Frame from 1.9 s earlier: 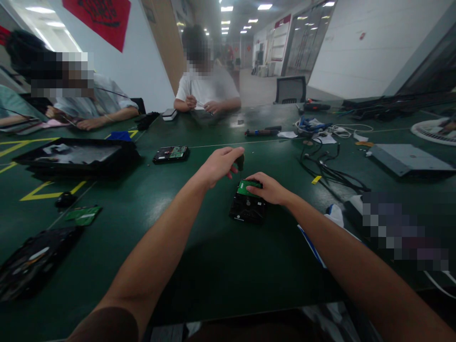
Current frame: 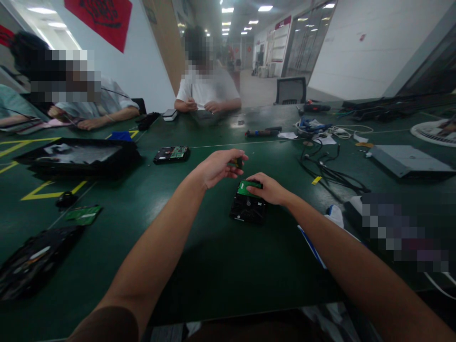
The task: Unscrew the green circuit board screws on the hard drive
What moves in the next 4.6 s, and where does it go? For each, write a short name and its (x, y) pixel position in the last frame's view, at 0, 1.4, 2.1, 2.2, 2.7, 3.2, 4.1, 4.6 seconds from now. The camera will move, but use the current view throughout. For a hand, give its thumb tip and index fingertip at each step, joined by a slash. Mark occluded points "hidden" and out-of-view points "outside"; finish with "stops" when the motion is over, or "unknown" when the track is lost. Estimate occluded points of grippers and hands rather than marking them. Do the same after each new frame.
left hand: (244, 151)/(247, 158) (243, 151)/(246, 156) (248, 147)/(249, 154) (247, 147)/(249, 153) (243, 147)/(245, 151) (241, 153)/(243, 146) stops

